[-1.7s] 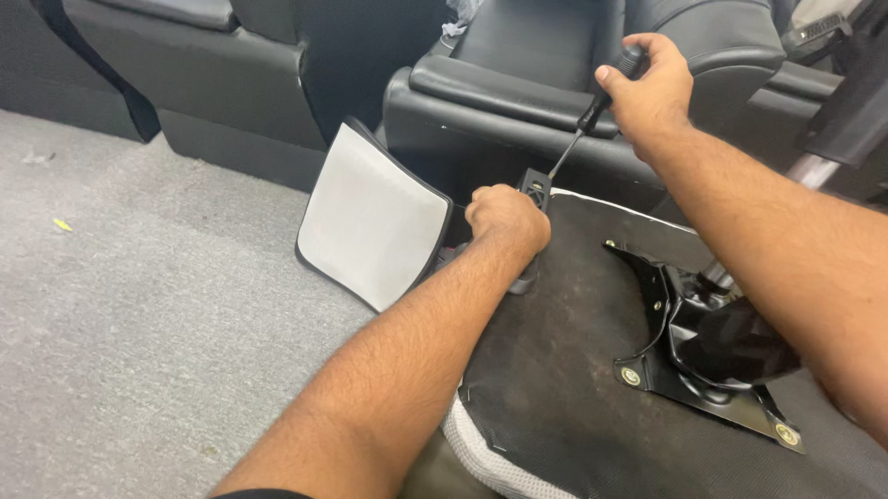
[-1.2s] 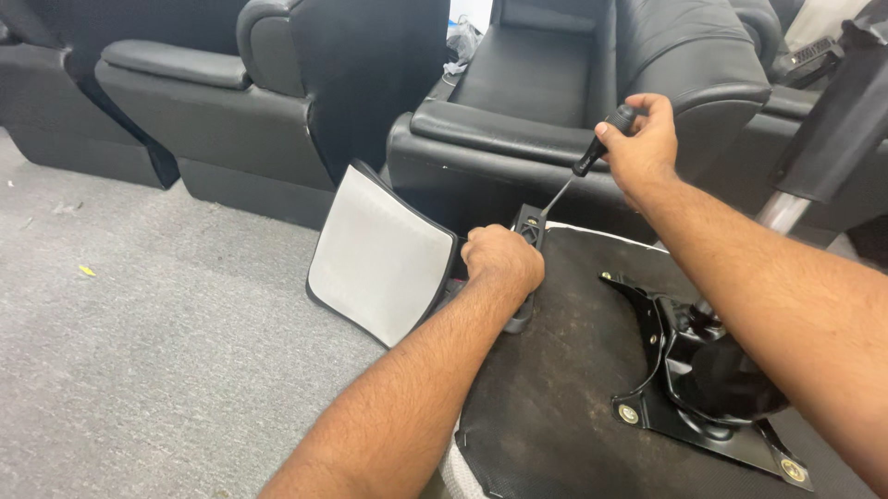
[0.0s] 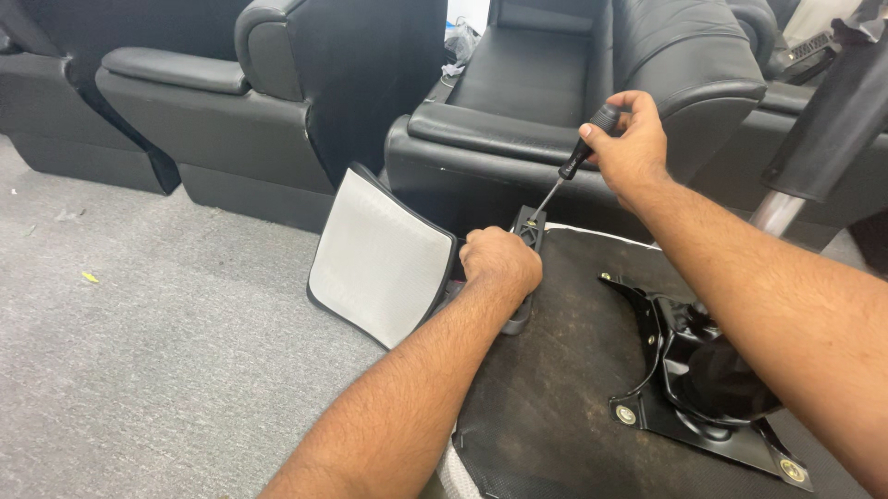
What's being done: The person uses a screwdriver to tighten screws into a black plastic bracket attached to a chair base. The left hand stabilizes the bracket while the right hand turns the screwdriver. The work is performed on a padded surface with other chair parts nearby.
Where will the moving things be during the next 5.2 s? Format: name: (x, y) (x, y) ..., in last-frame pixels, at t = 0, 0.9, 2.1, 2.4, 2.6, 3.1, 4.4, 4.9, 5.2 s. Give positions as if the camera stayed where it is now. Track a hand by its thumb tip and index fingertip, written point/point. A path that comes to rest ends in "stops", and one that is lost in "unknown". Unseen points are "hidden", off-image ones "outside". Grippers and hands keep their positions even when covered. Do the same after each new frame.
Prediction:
black-handled screwdriver: (574, 162) (575, 163) (572, 165) (571, 166) (571, 172) (568, 171) (585, 180) (586, 168) (581, 164)
left hand: (520, 257)/(495, 263) (521, 260)/(496, 264) (521, 262)/(498, 267) (520, 262)/(496, 268) (519, 264)/(497, 268) (521, 263)/(500, 267) (535, 248)/(516, 261) (542, 228)/(536, 250) (536, 215)/(538, 241)
right hand: (586, 130)/(610, 105) (585, 130)/(609, 104) (584, 132)/(607, 107) (577, 128)/(596, 106) (575, 127)/(595, 123) (570, 131)/(592, 118) (601, 135)/(622, 134) (605, 120)/(626, 121) (598, 115)/(620, 115)

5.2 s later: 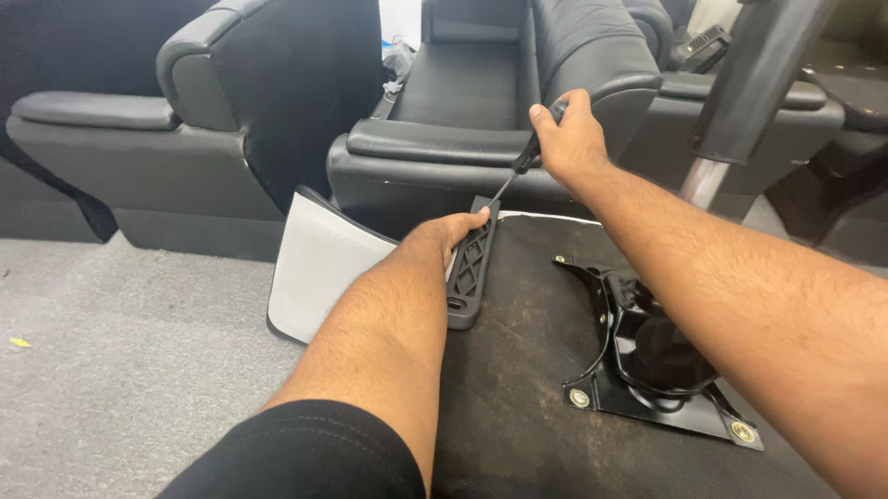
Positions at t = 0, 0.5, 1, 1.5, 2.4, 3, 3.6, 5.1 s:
black-handled screwdriver: (526, 158) (519, 152) (505, 150) (503, 151) (498, 157) (498, 154) (506, 154) (504, 149)
left hand: (489, 212)/(493, 237) (496, 225)/(495, 242) (501, 236)/(498, 250) (501, 244)/(494, 255) (498, 246)/(489, 255) (498, 245)/(489, 258) (496, 246)/(486, 254) (496, 245)/(484, 252)
right hand: (537, 110)/(558, 109) (530, 101)/(556, 103) (501, 93)/(528, 93) (498, 105)/(521, 104) (500, 124)/(520, 98) (506, 122)/(505, 91) (514, 109)/(525, 71) (510, 112)/(522, 86)

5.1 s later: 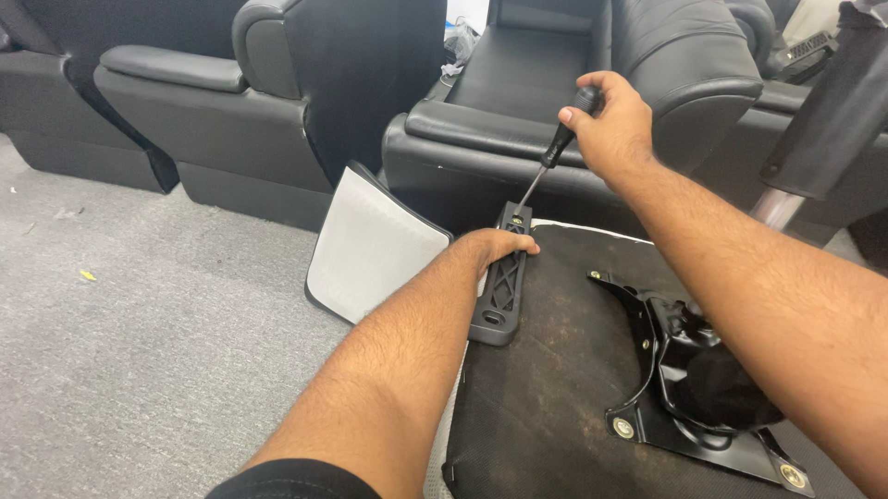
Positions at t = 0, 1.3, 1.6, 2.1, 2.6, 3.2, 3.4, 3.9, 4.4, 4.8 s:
right hand: (563, 115)/(579, 87) (545, 119)/(578, 101) (546, 117)/(577, 101) (547, 116)/(577, 103) (547, 117)/(578, 102) (548, 120)/(574, 104) (548, 119)/(569, 94) (554, 114)/(591, 108) stops

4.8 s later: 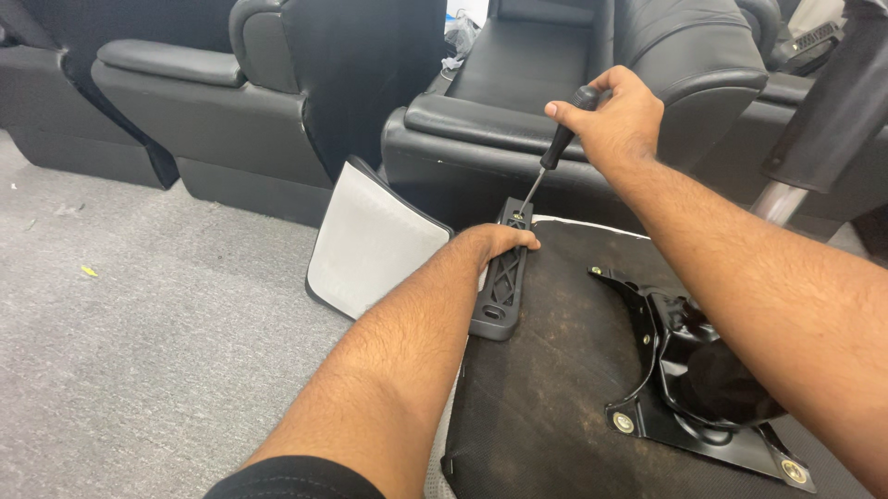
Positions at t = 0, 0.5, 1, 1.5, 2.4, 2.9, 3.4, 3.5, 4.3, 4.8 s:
right hand: (553, 110)/(587, 100) (552, 111)/(588, 103) (557, 109)/(592, 104) (562, 110)/(585, 100) (549, 104)/(567, 91) (558, 108)/(568, 75) (550, 108)/(558, 87) (557, 109)/(558, 83) (568, 119)/(570, 97) (552, 106)/(579, 118)

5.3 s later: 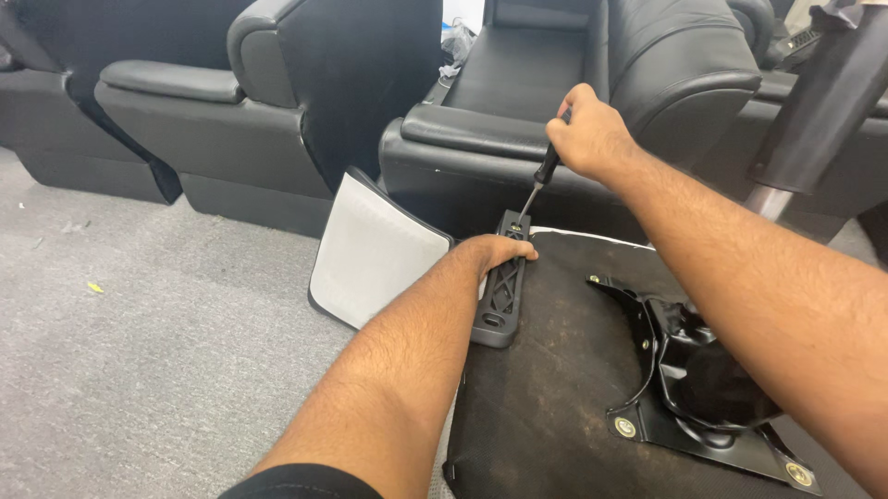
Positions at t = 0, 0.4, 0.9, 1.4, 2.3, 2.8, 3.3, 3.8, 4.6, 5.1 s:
right hand: (559, 126)/(569, 114) (554, 122)/(572, 107) (547, 130)/(565, 111) (546, 123)/(579, 111) (561, 117)/(568, 102) (533, 140)/(538, 113) (556, 131)/(575, 103) (544, 133)/(562, 107) (547, 125)/(563, 109) (550, 126)/(564, 110)

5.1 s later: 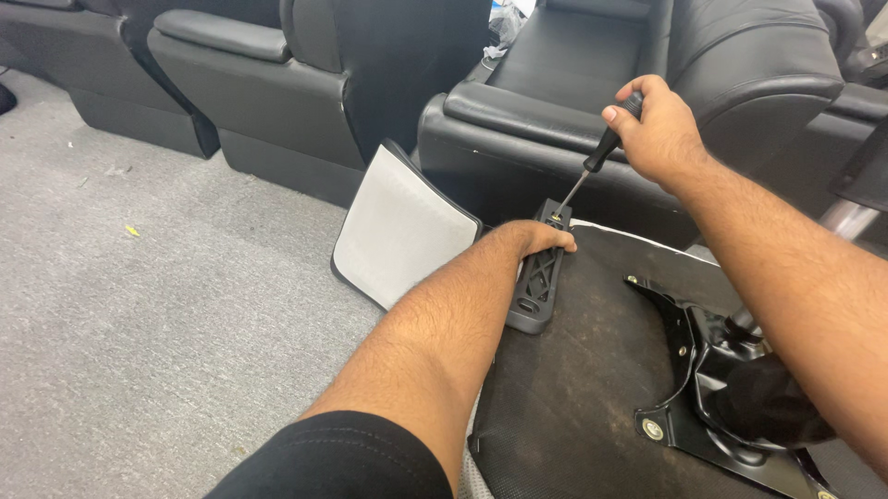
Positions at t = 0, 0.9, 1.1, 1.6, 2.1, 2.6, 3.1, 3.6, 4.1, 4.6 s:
right hand: (610, 114)/(627, 98) (611, 112)/(627, 99) (607, 104)/(624, 100) (621, 119)/(631, 95) (616, 104)/(631, 92) (614, 109)/(631, 100) (611, 107)/(633, 98) (606, 107)/(640, 83) (600, 111)/(630, 74) (600, 97)/(625, 88)

